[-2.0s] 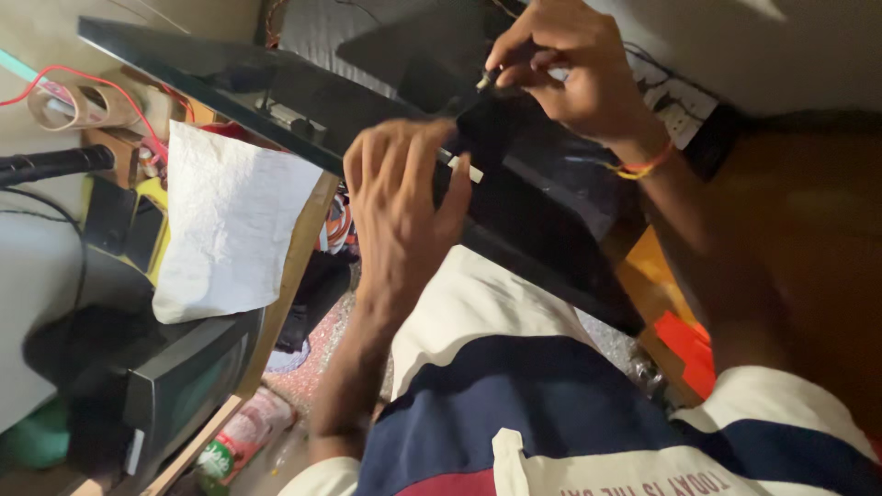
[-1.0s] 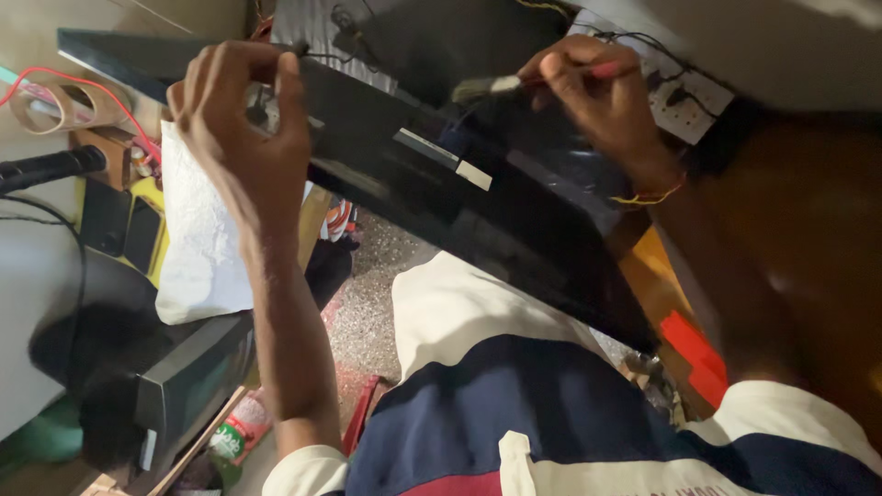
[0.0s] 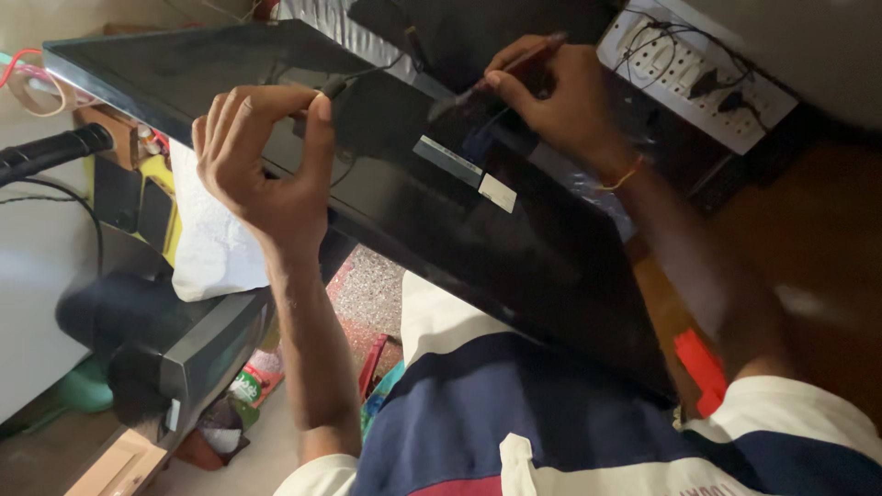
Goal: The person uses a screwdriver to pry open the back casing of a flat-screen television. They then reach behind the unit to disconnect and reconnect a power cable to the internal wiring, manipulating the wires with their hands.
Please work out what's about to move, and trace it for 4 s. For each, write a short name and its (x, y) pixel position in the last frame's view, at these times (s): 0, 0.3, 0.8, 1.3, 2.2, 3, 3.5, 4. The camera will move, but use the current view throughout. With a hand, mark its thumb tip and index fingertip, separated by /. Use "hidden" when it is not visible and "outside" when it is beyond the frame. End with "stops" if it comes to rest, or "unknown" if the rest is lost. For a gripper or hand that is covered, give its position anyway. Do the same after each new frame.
red-handled paintbrush: (496, 79) (495, 84) (491, 79) (510, 92) (526, 82) (539, 94) (532, 89) (509, 108)
right hand: (493, 82)/(493, 77) (481, 88)/(486, 79) (481, 78)/(491, 74) (490, 101)/(492, 101) (525, 49)/(525, 63) (537, 81)/(542, 86) (528, 80)/(532, 85) (496, 112)/(508, 104)

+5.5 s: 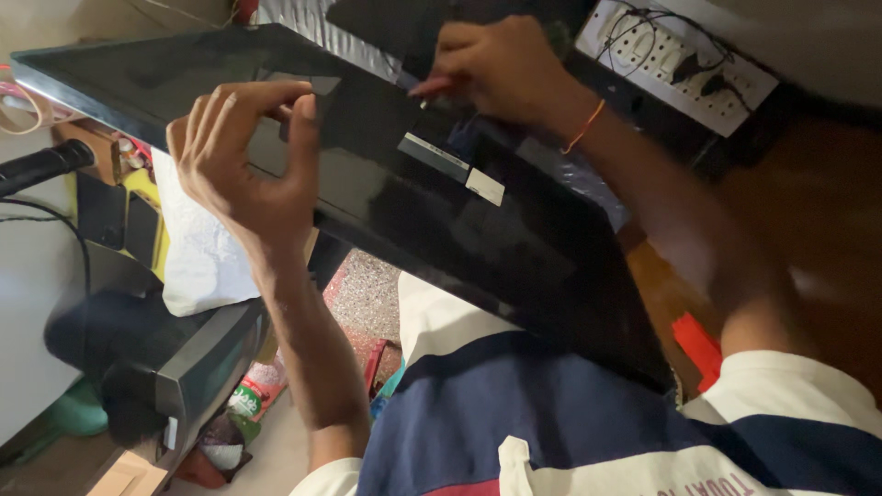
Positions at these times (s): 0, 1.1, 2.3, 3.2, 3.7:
black flat-screen television: (379, 190) (427, 181) (429, 181) stops
red-handled paintbrush: (475, 72) (465, 96) (469, 83) (460, 93) (453, 100)
left hand: (306, 98)/(305, 103) (297, 86)/(306, 99) (302, 83)/(310, 101) (295, 81)/(309, 100) (295, 81)/(306, 100)
right hand: (435, 90)/(448, 82) (440, 108)/(437, 100) (446, 111)/(436, 83) (437, 115)/(438, 102) (430, 119)/(437, 108)

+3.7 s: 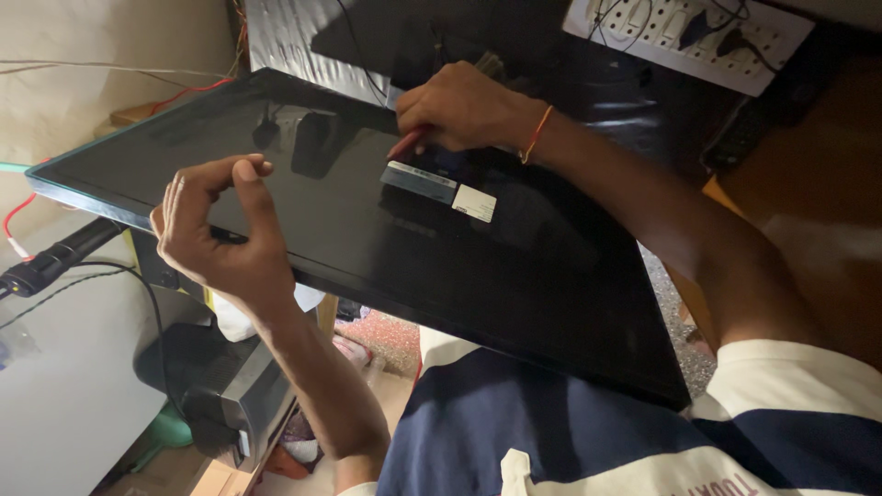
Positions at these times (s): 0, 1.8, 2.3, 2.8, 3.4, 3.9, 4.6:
black flat-screen television: (393, 229) (385, 233) (387, 233) (390, 238) (387, 233) (410, 231) (418, 213)
red-handled paintbrush: (430, 124) hidden (540, 104) (506, 109) (520, 134) (540, 116) (623, 124)
left hand: (246, 166)/(262, 177) (238, 164)/(252, 173) (241, 165)/(254, 173) (241, 163)/(254, 172) (237, 164)/(255, 173) (236, 159)/(253, 172) (203, 141)/(222, 141)

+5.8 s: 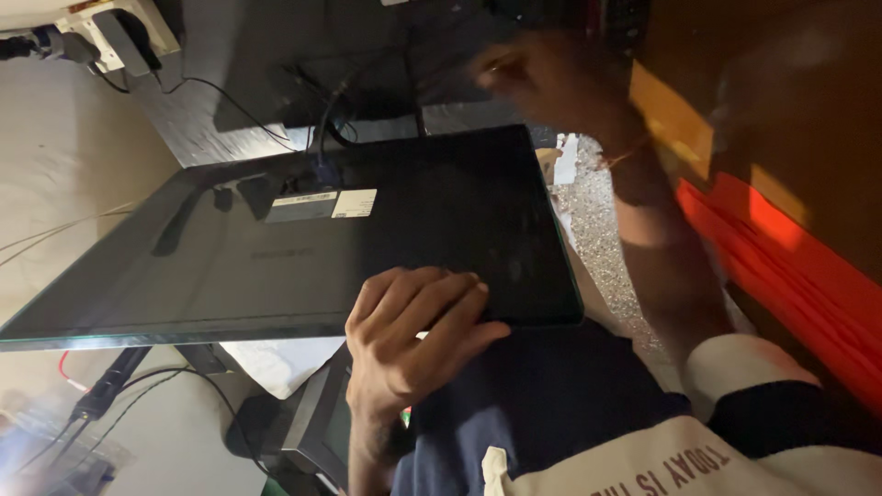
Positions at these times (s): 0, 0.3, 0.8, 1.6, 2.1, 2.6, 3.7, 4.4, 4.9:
black flat-screen television: (317, 241) (318, 245) (320, 246) (324, 238) (317, 242) (295, 249) (288, 258) (160, 371) (160, 371)
red-handled paintbrush: (503, 63) (474, 119) (481, 154) (599, 204) (662, 270) (641, 240) (527, 165) (486, 192) (387, 265)
left hand: (506, 323)/(475, 294) (506, 324)/(480, 310) (508, 318)/(483, 310) (516, 311)/(471, 296) (514, 308)/(458, 307) (462, 307)/(423, 314) (380, 307)/(379, 312) (129, 401)/(136, 391) (305, 308)/(310, 301)
right hand: (488, 86)/(484, 79) (463, 136)/(454, 124) (470, 168)/(464, 151) (613, 220)/(578, 204) (692, 271)/(664, 258) (720, 224)/(674, 244) (524, 174)/(521, 154) (489, 197)/(483, 173) (410, 280)/(400, 261)

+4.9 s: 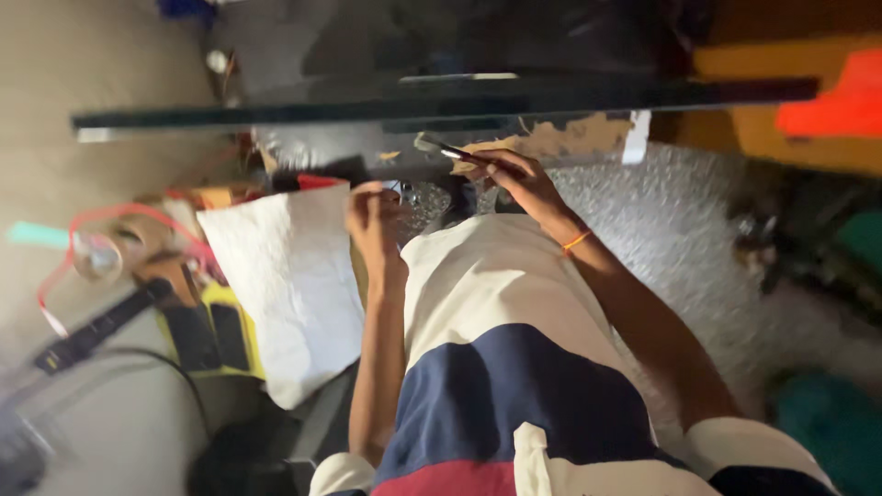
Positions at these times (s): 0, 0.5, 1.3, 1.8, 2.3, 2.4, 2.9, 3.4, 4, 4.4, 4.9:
red-handled paintbrush: (462, 154) (494, 144) (441, 152) (432, 147) (452, 139) (456, 138) (454, 162) hidden hidden hidden (488, 217)
left hand: (373, 195)/(378, 191) (415, 210)/(392, 196) (419, 203)/(402, 186) (374, 184)/(347, 152) (359, 123)/(352, 127) (334, 123)/(335, 123) (246, 131)/(249, 88) (192, 109)/(202, 48) (304, 184)/(296, 170) (192, 348)/(203, 278) (286, 43)/(288, 16)
right hand: (487, 168)/(475, 151) (506, 160)/(500, 141) (459, 168)/(446, 148) (447, 160)/(435, 140) (465, 153)/(459, 136) (470, 152)/(463, 135) (462, 167)/(453, 162) (524, 176)/(518, 173) (543, 180)/(540, 169) (499, 164)/(490, 142) (544, 239)/(518, 228)

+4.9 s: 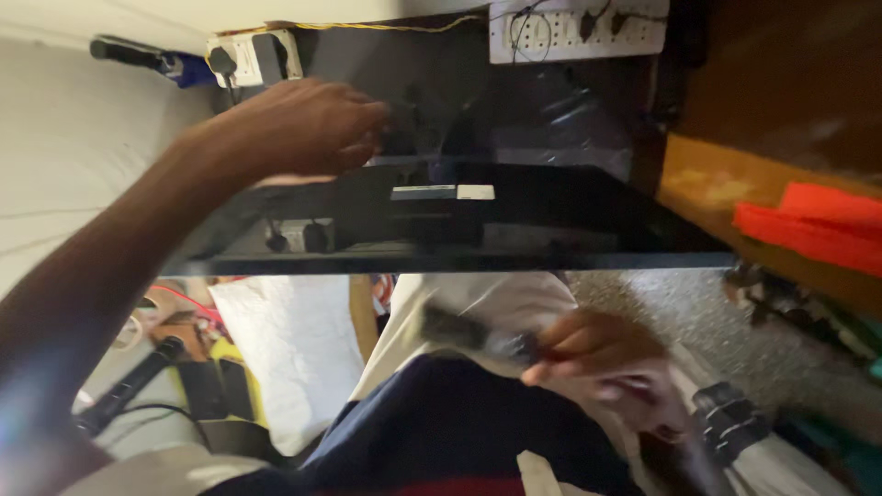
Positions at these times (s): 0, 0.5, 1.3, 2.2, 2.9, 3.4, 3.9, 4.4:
black flat-screen television: (427, 218) (427, 218) (427, 218) (427, 218) (427, 218) (427, 218) (386, 204) (377, 207)
red-handled paintbrush: (531, 350) (564, 136) (490, 124) (494, 139) (581, 128) (542, 124) (524, 84) (526, 91)
thin black power cable: (293, 133) (293, 133) (278, 94) (277, 29) (271, 47) (249, 8) stops
left hand: (368, 156)/(372, 131) (378, 107)/(401, 96) (387, 98)/(391, 75) (377, 38)/outside (359, 72)/(360, 42) (358, 117)/(364, 77) (371, 242)/(364, 194) (462, 271)/(434, 231)
right hand: (576, 378)/(557, 369) (556, 191)/(554, 164) (480, 172)/(479, 157) (494, 176)/(491, 165) (594, 140)/(599, 116) (552, 149)/(552, 125) (537, 97)/(527, 86) (542, 94)/(532, 82)

